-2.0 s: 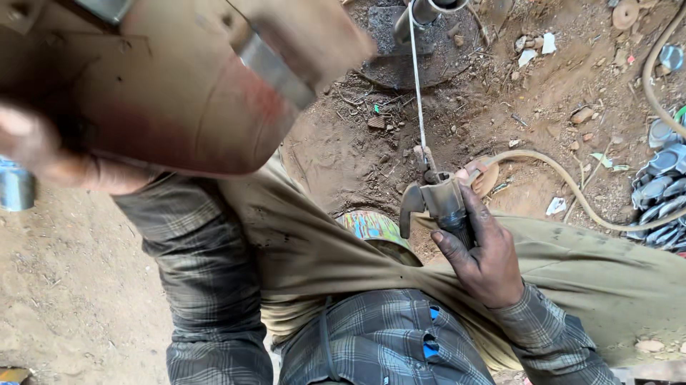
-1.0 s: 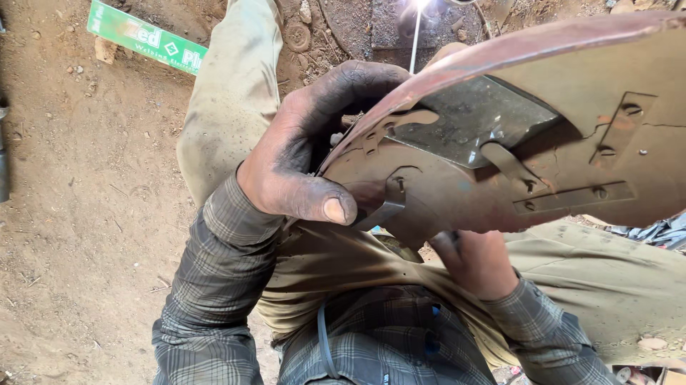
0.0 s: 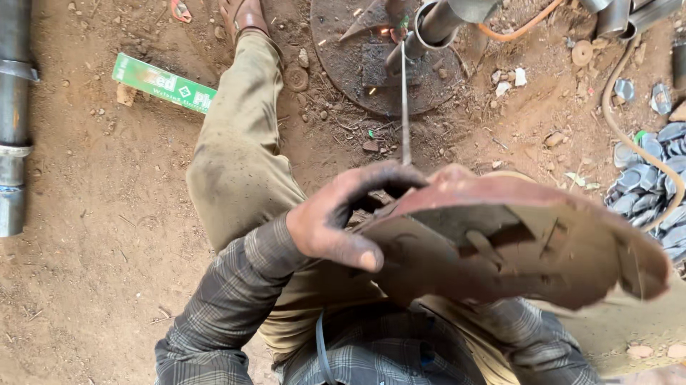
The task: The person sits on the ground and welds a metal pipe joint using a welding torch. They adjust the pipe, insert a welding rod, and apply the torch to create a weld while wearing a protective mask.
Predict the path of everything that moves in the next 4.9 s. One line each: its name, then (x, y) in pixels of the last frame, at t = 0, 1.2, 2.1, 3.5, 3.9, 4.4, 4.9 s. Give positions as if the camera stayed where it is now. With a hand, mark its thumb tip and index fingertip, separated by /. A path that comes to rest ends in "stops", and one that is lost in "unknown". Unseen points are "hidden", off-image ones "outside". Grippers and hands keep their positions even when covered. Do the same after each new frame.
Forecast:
reddish-brown handheld welding shield: (509, 241) (506, 254) (474, 187) (477, 185) stops
electrode holder with welding rod: (406, 150) (410, 171) (409, 139) stops
left hand: (374, 265)/(418, 182) (387, 293)/(431, 203) (340, 244)/(397, 151) (345, 239)/(394, 146) stops
right hand: (384, 263)/(386, 270) (464, 263)/(457, 265) (446, 301)/(447, 301) (441, 290)/(440, 286) (439, 287)/(438, 282) (438, 283)/(436, 277) (437, 279)/(435, 271)

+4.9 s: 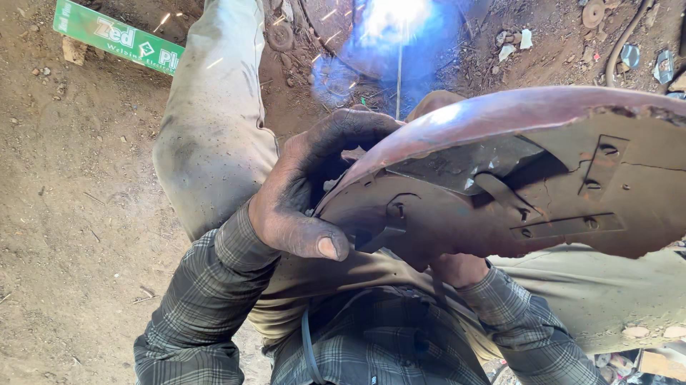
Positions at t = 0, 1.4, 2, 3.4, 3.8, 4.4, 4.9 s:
right hand: (427, 254)/(425, 247) (424, 245)/(422, 234) (424, 241)/(422, 229) (424, 234)/(423, 218) (424, 232)/(423, 215) (424, 229)/(424, 210) (424, 227)/(425, 207)

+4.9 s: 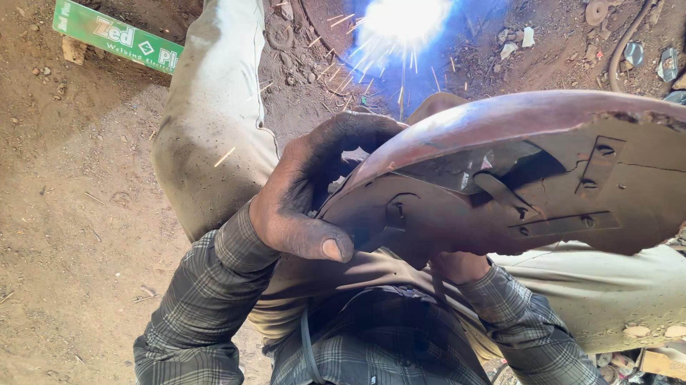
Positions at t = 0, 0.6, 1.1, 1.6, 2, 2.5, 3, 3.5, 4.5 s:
reddish-brown handheld welding shield: (504, 179) (504, 179) (504, 180) (506, 181) (507, 181) (509, 180) (509, 180) (508, 181) (505, 148)
left hand: (338, 257)/(393, 125) (343, 253)/(399, 126) (341, 255)/(400, 129) (345, 253)/(399, 129) (349, 251)/(404, 131) (354, 254)/(403, 128) (342, 255)/(399, 130) (345, 254)/(400, 128) (325, 228)/(361, 96)
right hand: (425, 226)/(427, 206) (426, 224)/(428, 202) (426, 222)/(429, 198) (425, 220)/(431, 195) (426, 219)/(433, 193) (425, 217)/(435, 189) (425, 215)/(437, 186) (424, 214)/(438, 182) (423, 216)/(445, 180)

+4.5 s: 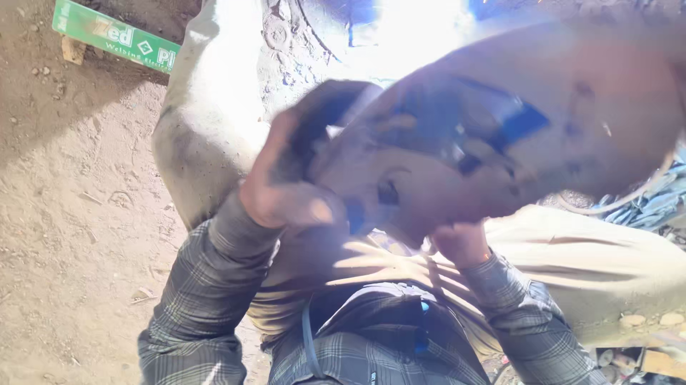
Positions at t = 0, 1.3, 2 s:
reddish-brown handheld welding shield: (493, 134) (276, 63) (259, 51)
electrode holder with welding rod: hidden (607, 106) (513, 168)
left hand: (319, 213)/(355, 88) (247, 75)/outside (266, 115)/(164, 6)
right hand: (420, 212)/(441, 176) (684, 90)/outside (515, 173)/(520, 144)

